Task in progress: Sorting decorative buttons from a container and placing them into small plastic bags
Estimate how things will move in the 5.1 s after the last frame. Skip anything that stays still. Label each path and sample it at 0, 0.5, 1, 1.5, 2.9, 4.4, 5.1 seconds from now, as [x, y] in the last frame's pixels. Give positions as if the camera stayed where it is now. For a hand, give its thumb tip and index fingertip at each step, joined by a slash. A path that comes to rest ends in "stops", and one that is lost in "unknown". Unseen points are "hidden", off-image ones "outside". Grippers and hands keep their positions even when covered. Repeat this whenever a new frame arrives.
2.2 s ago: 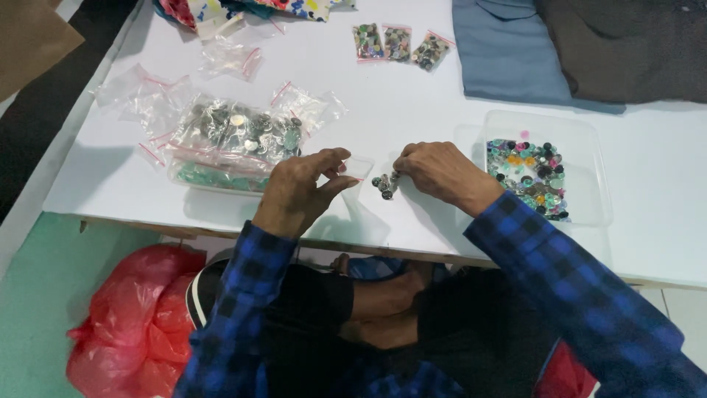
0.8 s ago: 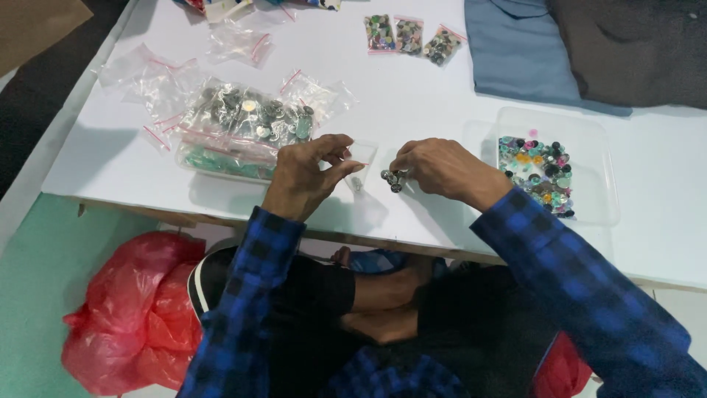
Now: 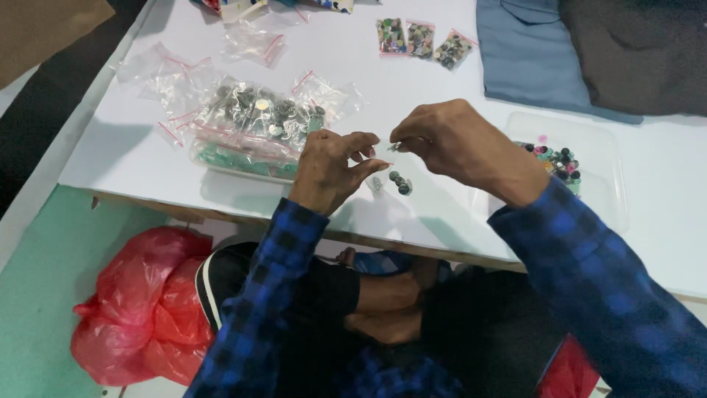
small clear zip bag: [376, 168] [369, 163] [374, 164] [379, 167] [385, 169] [406, 122] [402, 122]
dark metallic button: [404, 189] [404, 189] [409, 184] [406, 153] hidden hidden hidden
dark metallic button: [394, 176] [394, 176] [394, 176] [394, 176] [391, 149] hidden hidden
left hand: [388, 164]/[378, 141] [375, 162]/[364, 141] [379, 163]/[368, 139] [386, 165]/[373, 142] [392, 163]/[384, 141] [388, 100]/[377, 107] [384, 109]/[384, 115]
right hand: [400, 142]/[387, 139] [414, 182]/[402, 177] [414, 186]/[404, 182] [412, 150]/[407, 149] [395, 148]/[388, 137] [427, 127]/[428, 121] [421, 132]/[437, 117]

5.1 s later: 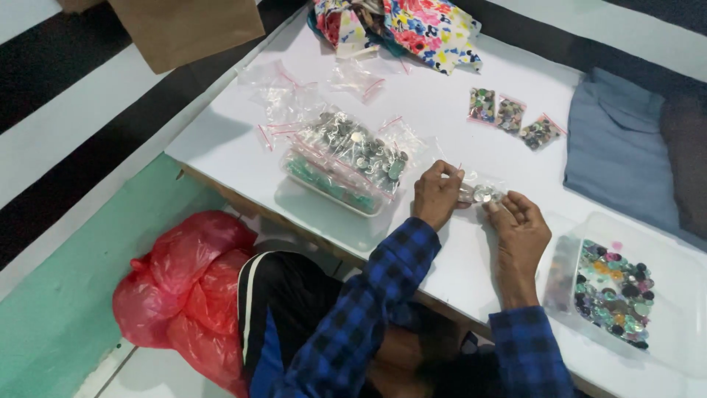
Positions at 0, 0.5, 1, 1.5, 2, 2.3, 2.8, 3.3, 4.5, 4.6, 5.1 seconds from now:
small clear zip bag: [478, 190] [488, 199] [379, 148] [321, 128] [335, 132] [335, 132] hidden hidden hidden hidden hidden
left hand: [463, 172]/[460, 177] [472, 192]/[469, 190] [358, 171]/[324, 161] [328, 138]/[299, 130] [338, 147]/[315, 133] [335, 151]/[309, 129] [600, 270]/[602, 257] [579, 273]/[609, 272] [587, 268]/[633, 261] [582, 271]/[635, 260] [628, 278]/[639, 276]
right hand: [494, 204]/[512, 194] [504, 210]/[525, 201] [399, 152]/[418, 126] [347, 127]/[345, 107] [347, 143]/[343, 118] [367, 131]/[366, 99] [662, 266]/[645, 257] [620, 303]/[609, 295] [645, 295]/[620, 276] [649, 293]/[620, 271] [675, 328]/[631, 312]

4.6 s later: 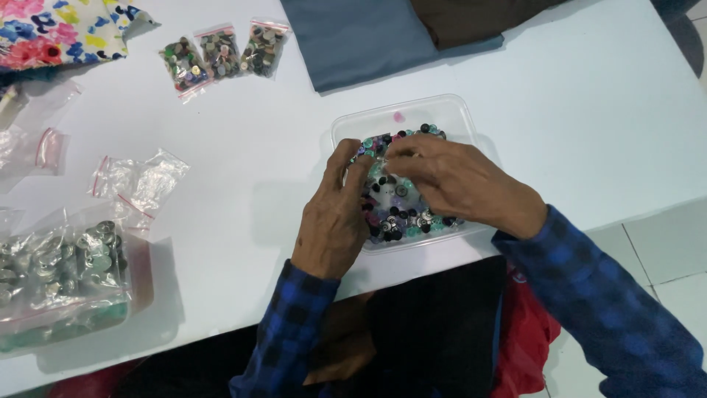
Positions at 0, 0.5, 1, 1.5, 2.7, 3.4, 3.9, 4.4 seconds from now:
left hand: [349, 201]/[373, 162] [378, 185]/[385, 176] [354, 145]/[369, 123] [350, 150]/[367, 121] [405, 198]/[401, 179] [387, 182]/[390, 183] [384, 185]/[393, 182] [381, 181]/[395, 174]
right hand: [415, 175]/[381, 171] [451, 192]/[417, 200] [403, 222]/[375, 231] [392, 209]/[373, 213] [399, 204]/[398, 188] [427, 238]/[425, 235] [420, 195]/[404, 186] [424, 198]/[408, 193]

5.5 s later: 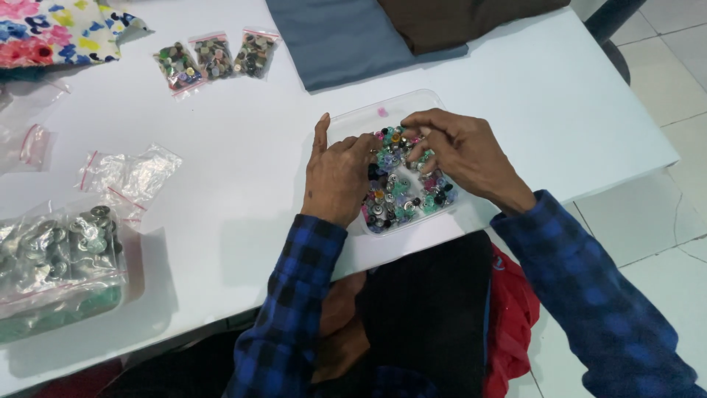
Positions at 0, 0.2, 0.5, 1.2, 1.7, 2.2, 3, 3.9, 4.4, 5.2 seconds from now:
round silver button: hidden hidden hidden hidden hidden hidden hidden [263, 232] [255, 215] [261, 215]
left hand: [369, 157]/[377, 150] [369, 155]/[376, 150] [370, 157]/[376, 150] [371, 155]/[374, 149] [372, 155]/[373, 150] [370, 153]/[374, 149] [375, 164]/[379, 159] [253, 210]/[250, 203] [253, 219]/[249, 206] [254, 224]/[246, 212]
right hand: [426, 131]/[400, 122] [421, 143]/[401, 131] [423, 154]/[403, 151] [403, 188]/[392, 184] [400, 193]/[394, 188] [402, 182]/[393, 180] [402, 169]/[391, 156] [266, 232]/[256, 232] [261, 224]/[250, 209] [263, 221]/[259, 209]

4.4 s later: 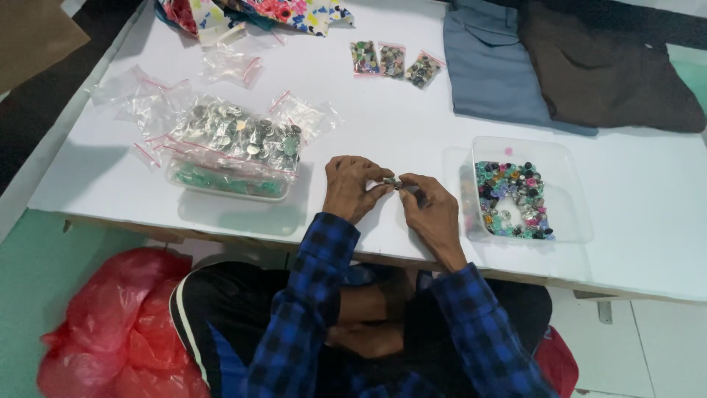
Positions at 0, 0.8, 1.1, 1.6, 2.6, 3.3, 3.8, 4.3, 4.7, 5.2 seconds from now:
left hand: [390, 188]/[393, 176] [391, 191]/[389, 180] [392, 192]/[389, 179] [440, 169]/[439, 157] [492, 170]/[506, 170] [501, 177]/[511, 166] [507, 184]/[516, 175] [516, 178]/[520, 180] [512, 171]/[519, 171] [509, 173]/[514, 170]
right hand: [404, 192]/[401, 177] [401, 191]/[401, 181] [402, 192]/[406, 173] [494, 205]/[489, 190] [557, 183]/[545, 187] [524, 193]/[519, 189] [530, 180]/[514, 183] [554, 183]/[542, 181] [574, 168]/[554, 170] [569, 166]/[548, 163]

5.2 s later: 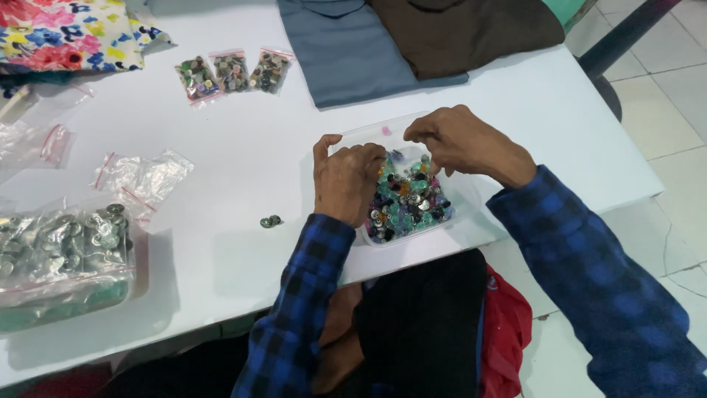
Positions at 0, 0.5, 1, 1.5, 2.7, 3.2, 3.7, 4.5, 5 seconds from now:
left hand: [379, 161]/[382, 157] [377, 161]/[383, 154] [377, 162]/[384, 156] [379, 161]/[385, 156] [378, 162]/[386, 157] [379, 164]/[387, 157] [374, 168]/[384, 166] [263, 229]/[256, 227] [261, 235]/[256, 225]
right hand: [425, 139]/[410, 139] [410, 155]/[399, 155] [409, 164]/[403, 164] [404, 157]/[395, 155] [411, 162]/[397, 158] [420, 159]/[416, 163] [418, 167]/[413, 160] [275, 235]/[268, 235] [272, 231]/[268, 223]

